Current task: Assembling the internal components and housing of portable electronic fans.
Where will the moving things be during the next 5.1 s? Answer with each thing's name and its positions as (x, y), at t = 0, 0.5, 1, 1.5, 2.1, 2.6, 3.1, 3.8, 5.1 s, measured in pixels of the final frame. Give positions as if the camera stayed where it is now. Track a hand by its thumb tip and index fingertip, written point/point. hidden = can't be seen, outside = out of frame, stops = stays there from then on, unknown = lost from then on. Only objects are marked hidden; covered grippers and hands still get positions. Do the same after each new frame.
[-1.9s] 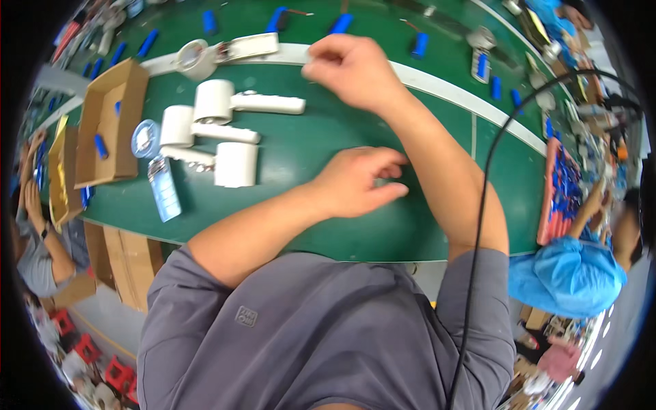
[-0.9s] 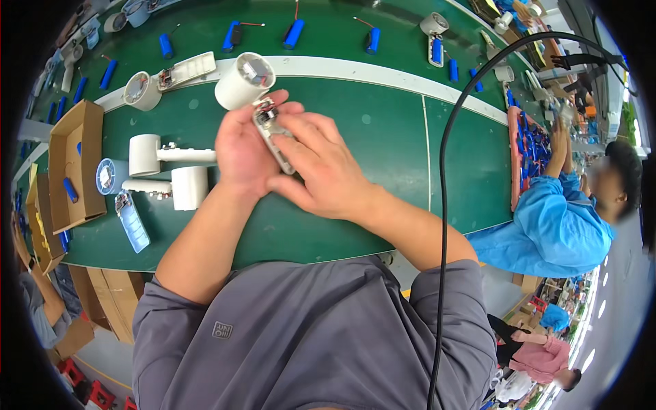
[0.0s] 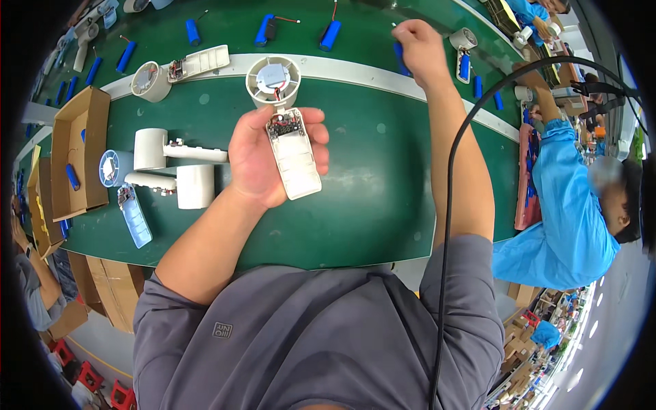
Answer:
white handheld fan housing: (285, 125) (297, 133) (312, 147) (315, 152) (324, 149) (337, 162) (338, 157) (327, 145) (341, 163)
blue battery with wire lead: (402, 58) (346, 174) (336, 202) (330, 203) (301, 211) (308, 202) (310, 198) (325, 188) (315, 193)
left hand: (268, 106)/(322, 114) (326, 138)/(326, 117) (336, 153)/(333, 134) (339, 159)/(336, 136) (310, 122)/(347, 130) (332, 133)/(351, 142) (341, 143)/(351, 146) (331, 137)/(342, 119) (333, 138)/(347, 151)
right hand: (398, 34)/(397, 35) (346, 143)/(344, 145) (343, 169)/(347, 164) (345, 173)/(344, 170) (331, 177)/(329, 183) (343, 169)/(339, 180) (341, 162)/(339, 175) (339, 160)/(335, 165) (347, 167)/(353, 164)

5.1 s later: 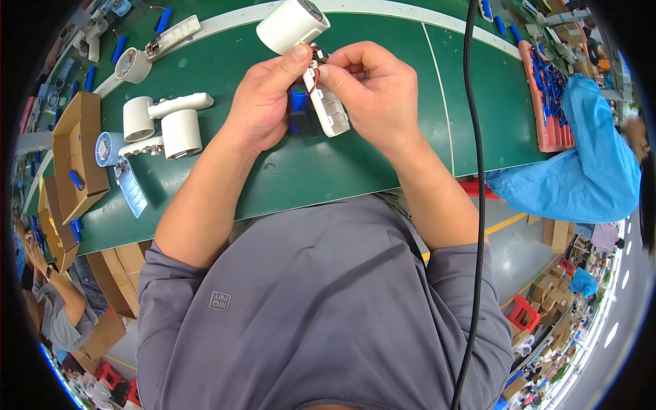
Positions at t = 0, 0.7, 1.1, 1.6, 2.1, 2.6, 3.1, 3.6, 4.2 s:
white handheld fan housing: (312, 61) (312, 62) (300, 51) (263, 34) (284, 55) (291, 52) (289, 51) (274, 48) outside
blue battery with wire lead: (298, 110) (306, 107) (307, 106) (284, 91) (315, 84) (302, 84) (318, 81) (307, 69) (358, 14)
left hand: (300, 45)/(324, 63) (312, 52)/(332, 63) (299, 43)/(323, 51) (245, 24)/(283, 22) (268, 40)/(300, 42) (277, 41)/(312, 43) (308, 59)/(318, 50) (299, 60)/(304, 45) (336, 83)/(327, 53)
right hand: (324, 70)/(330, 69) (327, 73)/(335, 76) (331, 55)/(339, 56) (309, 95)/(302, 94) (324, 103)/(336, 82) (317, 100)/(326, 84) (322, 95)/(338, 74) (316, 86)/(327, 83) (380, 30)/(368, 39)

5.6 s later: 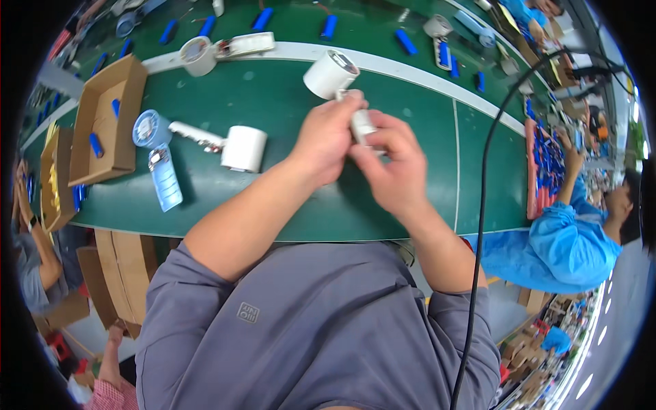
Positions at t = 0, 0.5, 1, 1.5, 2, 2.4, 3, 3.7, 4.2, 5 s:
white handheld fan housing: (346, 100) (333, 100) (335, 95) (330, 86) (335, 82) (338, 85) (342, 90) (319, 76) (363, 96) (366, 101)
blue battery with wire lead: (406, 42) (404, 36) (422, 39) (386, 119) (392, 139) (392, 140) (387, 129) (370, 156) (363, 155) (360, 153)
left hand: (353, 89)/(368, 103) (336, 92)/(353, 99) (358, 83)/(366, 90) (370, 94)/(365, 80) (362, 92)/(355, 78) (366, 99)/(359, 83) (368, 106)/(361, 89) (306, 60)/(341, 63) (353, 77)/(373, 90) (361, 85)/(375, 98)
right hand: (361, 144)/(370, 136) (403, 41)/(413, 33) (424, 44)/(426, 40) (392, 105)/(378, 86) (391, 109)/(386, 109) (383, 121)/(381, 119) (366, 120)/(366, 122) (371, 140)/(369, 146) (375, 119)/(371, 129) (371, 124)/(365, 132)

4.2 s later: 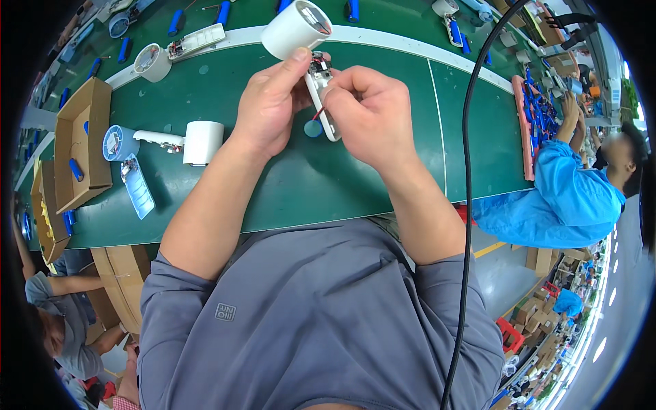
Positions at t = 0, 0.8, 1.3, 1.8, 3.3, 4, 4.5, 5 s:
white handheld fan housing: (315, 67) (318, 72) (318, 70) (318, 73) (306, 63) (307, 63) (343, 38) (423, 11)
blue battery with wire lead: (313, 128) (310, 128) (309, 124) (308, 128) (319, 97) (330, 96) (353, 57) (424, 22)
left hand: (298, 48)/(327, 58) (309, 56)/(332, 67) (311, 53)/(330, 63) (314, 61)/(330, 69) (295, 58)/(320, 56) (328, 76)/(331, 70) (327, 73)/(329, 76) (376, 165)/(381, 139)
right hand: (327, 88)/(326, 99) (328, 95)/(324, 104) (330, 84)/(325, 99) (324, 86)/(321, 101) (320, 119)/(337, 118) (332, 115)/(336, 108) (361, 66)/(357, 75) (250, 96)/(252, 56)

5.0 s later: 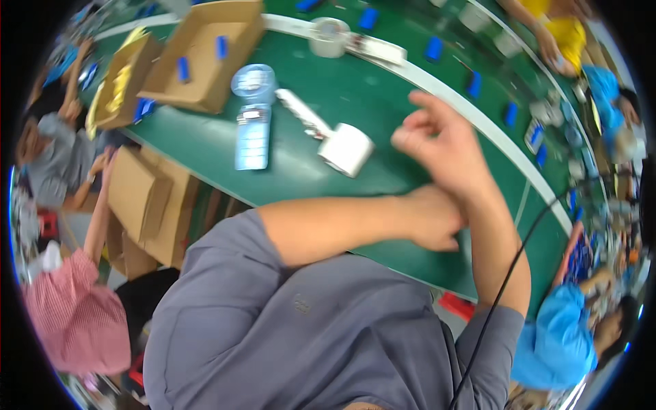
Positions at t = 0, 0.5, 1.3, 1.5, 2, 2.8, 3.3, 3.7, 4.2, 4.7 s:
white handheld fan housing: (328, 136) (431, 115) (428, 134) (428, 139) (416, 127) (443, 124) (445, 127) (453, 134) (454, 133) (460, 136)
blue battery with wire lead: (475, 84) (475, 84) (475, 84) (475, 84) (469, 115) (448, 191) (440, 184) (441, 182) (446, 189) (454, 196)
left hand: (453, 244)/(466, 225) (470, 229)/(477, 196) (435, 127)/(437, 148) (435, 134)/(437, 153) (419, 113)/(425, 133) (456, 152)/(452, 141) (457, 152)/(457, 149) (455, 160)/(457, 152) (459, 164)/(461, 154) (460, 164)/(463, 156)
right hand: (409, 135)/(421, 99) (459, 150)/(471, 98) (518, 137)/(521, 132) (502, 103)/(505, 103) (484, 81)/(483, 80) (457, 160)/(456, 157) (455, 165)/(458, 163) (464, 160)/(464, 165) (466, 167)/(466, 170) (469, 165)/(469, 171)

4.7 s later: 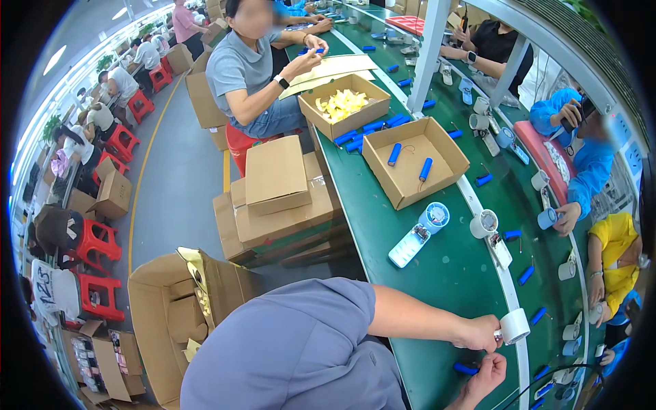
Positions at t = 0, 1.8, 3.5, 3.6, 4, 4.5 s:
white handheld fan housing: (502, 332) (495, 329) (503, 325) (497, 329) (491, 319) (496, 333)
blue battery with wire lead: (466, 369) (463, 369) (471, 354) (466, 358) (461, 349) (458, 358)
left hand: (488, 350)/(493, 346) (492, 347)/(496, 342) (495, 347)/(500, 341) (493, 351)/(499, 345) (493, 339)/(497, 333) (490, 349)/(492, 344)
right hand: (491, 355)/(488, 358) (496, 363)/(502, 362) unknown

